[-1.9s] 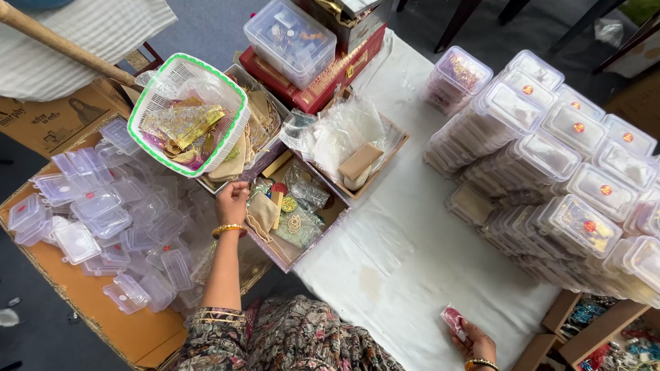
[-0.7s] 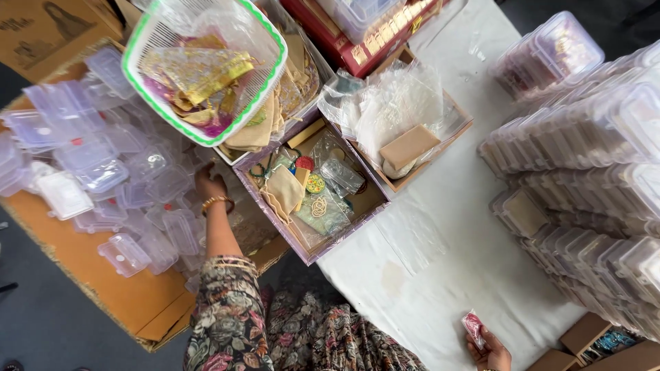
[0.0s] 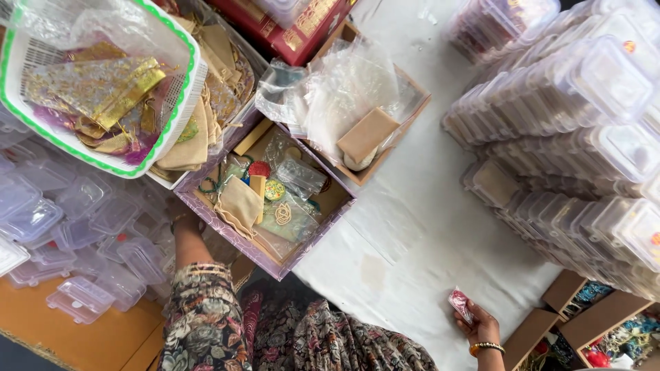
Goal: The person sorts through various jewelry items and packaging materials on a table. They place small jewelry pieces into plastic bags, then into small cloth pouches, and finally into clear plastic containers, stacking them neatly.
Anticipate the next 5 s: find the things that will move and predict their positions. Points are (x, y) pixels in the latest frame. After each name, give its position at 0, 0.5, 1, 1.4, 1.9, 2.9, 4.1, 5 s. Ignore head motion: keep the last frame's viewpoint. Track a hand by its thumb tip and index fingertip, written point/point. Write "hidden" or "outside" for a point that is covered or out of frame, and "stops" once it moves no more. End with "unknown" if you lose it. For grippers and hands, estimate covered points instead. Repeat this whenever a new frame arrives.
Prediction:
small pink jewelry packet: (461, 306) (460, 306) (445, 302) (449, 298) (451, 302) (449, 301) (443, 304) (454, 308)
clear plastic container with hinged lid: hidden (172, 246) (426, 252) stops
left hand: (198, 200)/(188, 194) (229, 234)/(226, 225) (432, 281)/(441, 270) (281, 117)/(268, 96) (249, 117)/(240, 101) (255, 104)/(240, 95) (230, 99)/(231, 97) outside/(513, 362)
right hand: (473, 301)/(465, 300) (474, 305)/(466, 304) (458, 299)/(450, 299) (460, 296)/(454, 298) (463, 299)/(455, 302) (460, 299)/(453, 300) (455, 303)/(448, 302) (468, 304)/(461, 299)

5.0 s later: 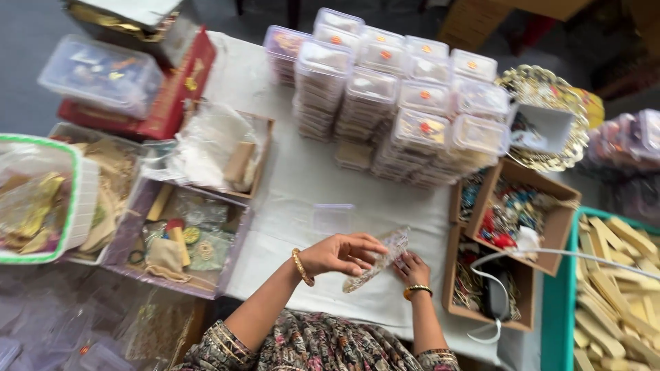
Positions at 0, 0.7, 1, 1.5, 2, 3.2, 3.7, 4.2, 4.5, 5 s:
small pink jewelry packet: (399, 262) (404, 262) (404, 273) (398, 266) hidden (355, 255) (344, 257) (344, 260) (358, 253) hidden
gold patterned sheer pouch: (377, 259) (351, 245) (351, 245) (356, 244) (366, 250) (359, 264) (348, 271) (354, 269) (371, 263) (373, 266)
left hand: (361, 277)/(384, 254) (382, 273)/(381, 266) (376, 266)/(379, 257) (377, 266)/(379, 257) (399, 283)/(401, 270) (370, 302)/(381, 287) (375, 316)/(381, 290) (369, 310)/(379, 295) (361, 308)/(370, 292) (362, 302)/(353, 273)
right hand: (406, 252)/(402, 252) (410, 267)/(409, 264) (411, 275)/(411, 270) (407, 270)/(407, 264) (394, 268)/(392, 267) (380, 252)/(394, 230) (371, 252)/(379, 231) (371, 255)/(373, 232) (394, 247)/(408, 223) (379, 260)/(385, 229)

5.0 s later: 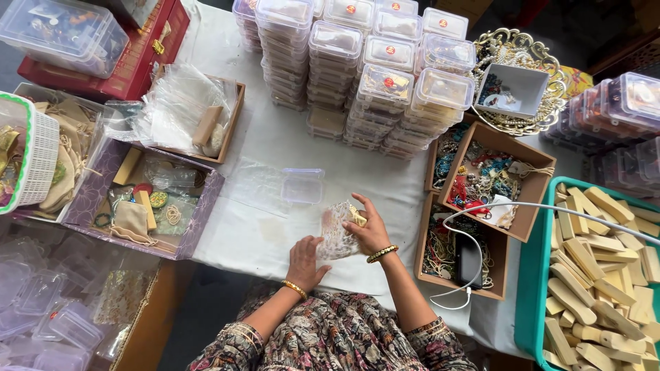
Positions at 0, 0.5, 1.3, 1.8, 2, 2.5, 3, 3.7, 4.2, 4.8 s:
gold patterned sheer pouch: (339, 229) (358, 220) (354, 235) (349, 240) (346, 241) (344, 236) (346, 234) (339, 231) (326, 230) (325, 238)
left hand: (330, 267)/(321, 237) (313, 234)/(312, 231) (319, 241)/(325, 235) (318, 237)/(322, 236) (314, 238)/(315, 232) (318, 235)/(311, 237) (335, 248)/(350, 240) (341, 230)/(344, 215) (316, 233)/(315, 213) (311, 234)/(313, 227)
right hand: (344, 223)/(354, 194) (374, 219)/(384, 191) (383, 238)/(391, 222) (384, 255)/(372, 242) (377, 255)/(372, 245) (373, 244)/(381, 250) (377, 244)/(384, 218) (346, 236)/(351, 231) (331, 242)/(331, 229) (334, 242)/(337, 229)

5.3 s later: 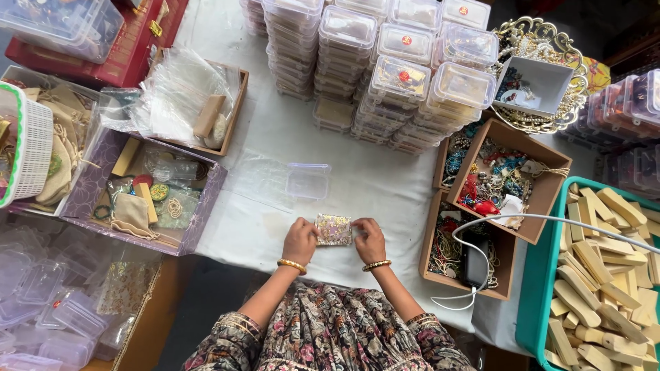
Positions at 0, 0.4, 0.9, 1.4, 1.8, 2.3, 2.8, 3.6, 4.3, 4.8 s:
gold patterned sheer pouch: (333, 230) (333, 232) (311, 190) (309, 182) (307, 189) stops
left hand: (312, 233)/(316, 236) (328, 231)/(315, 208) (299, 193)/(302, 185) (300, 181)/(298, 174) (294, 183)/(297, 182) (294, 191)/(306, 175) (297, 195)/(304, 185) (299, 203)/(306, 176) (300, 199)/(306, 176) (298, 199)/(284, 181)
right hand: (362, 237)/(351, 228) (338, 238)/(345, 220) (323, 193)/(325, 188) (317, 188)/(323, 178) (323, 185)/(320, 183) (325, 191)/(316, 181) (325, 185)/(317, 169) (320, 205)/(314, 180) (320, 201)/(314, 185) (318, 207)/(316, 188)

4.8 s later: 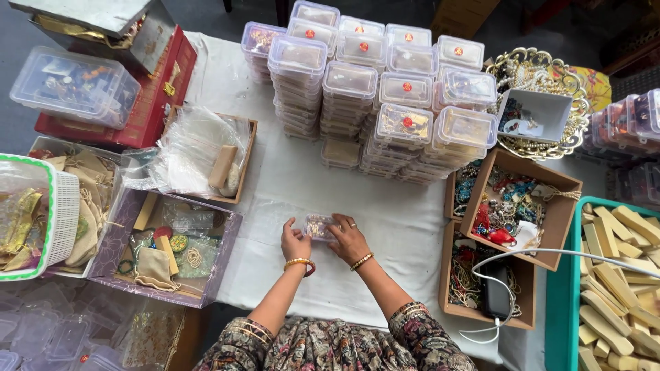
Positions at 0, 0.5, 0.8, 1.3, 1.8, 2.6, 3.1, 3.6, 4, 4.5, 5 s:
clear plastic container with hinged lid: (321, 228) (330, 240) (341, 230) (397, 111) (407, 108) stops
gold patterned sheer pouch: (320, 229) (329, 241) (341, 232) (398, 114) (409, 111) stops
red tasseled ornament: (495, 234) (495, 234) (495, 234) (495, 234) (495, 234) (495, 234) (482, 219) (523, 193) (521, 195) (506, 220) (499, 202)
left hand: (310, 236)/(294, 219) (318, 245)/(310, 230) (330, 229)/(324, 216) (379, 102)/(367, 88) (393, 105)/(373, 88) (335, 238)/(329, 225) (341, 262)/(339, 252) (345, 266)/(343, 255) (338, 267)/(336, 256) (342, 268)/(341, 257) (349, 270)/(348, 259)
right hand: (330, 244)/(327, 226) (340, 256)/(336, 237) (352, 251)/(349, 230) (381, 265)/(388, 245) (381, 266)/(386, 249) (498, 218)/(495, 213) (485, 219)/(489, 215) (522, 208)/(535, 200) (495, 207)/(511, 196) (483, 224)/(490, 234) (483, 206)/(497, 189)

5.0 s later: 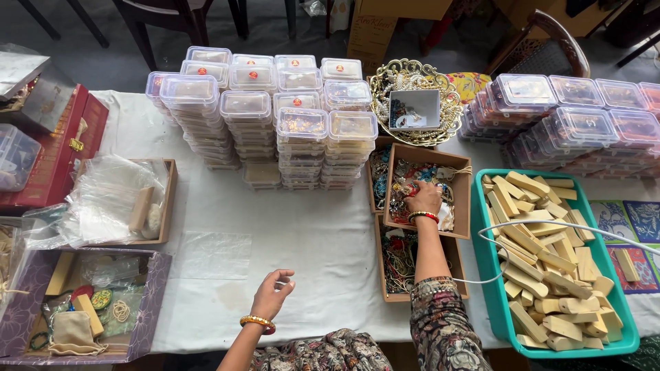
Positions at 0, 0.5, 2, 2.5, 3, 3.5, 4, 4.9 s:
red tasseled ornament: (414, 192) (394, 205) (450, 232) (397, 255) (398, 248) stops
dark cord necklace: hidden hidden hidden hidden hidden (441, 193) (374, 233) (315, 250)
left hand: (294, 284)/(292, 275) (313, 269)/(313, 260) (337, 281)/(341, 276) (337, 286)/(340, 278) (333, 288)/(336, 280) (323, 288)/(325, 281) (335, 252)/(339, 241) (306, 246)/(307, 233)
right hand: (407, 199)/(414, 182) (391, 209)/(394, 198) (450, 228)/(464, 226) (390, 254)/(399, 246) (424, 219)/(427, 217) (445, 189)/(448, 190) (394, 218)/(390, 217) (328, 258)/(329, 249)

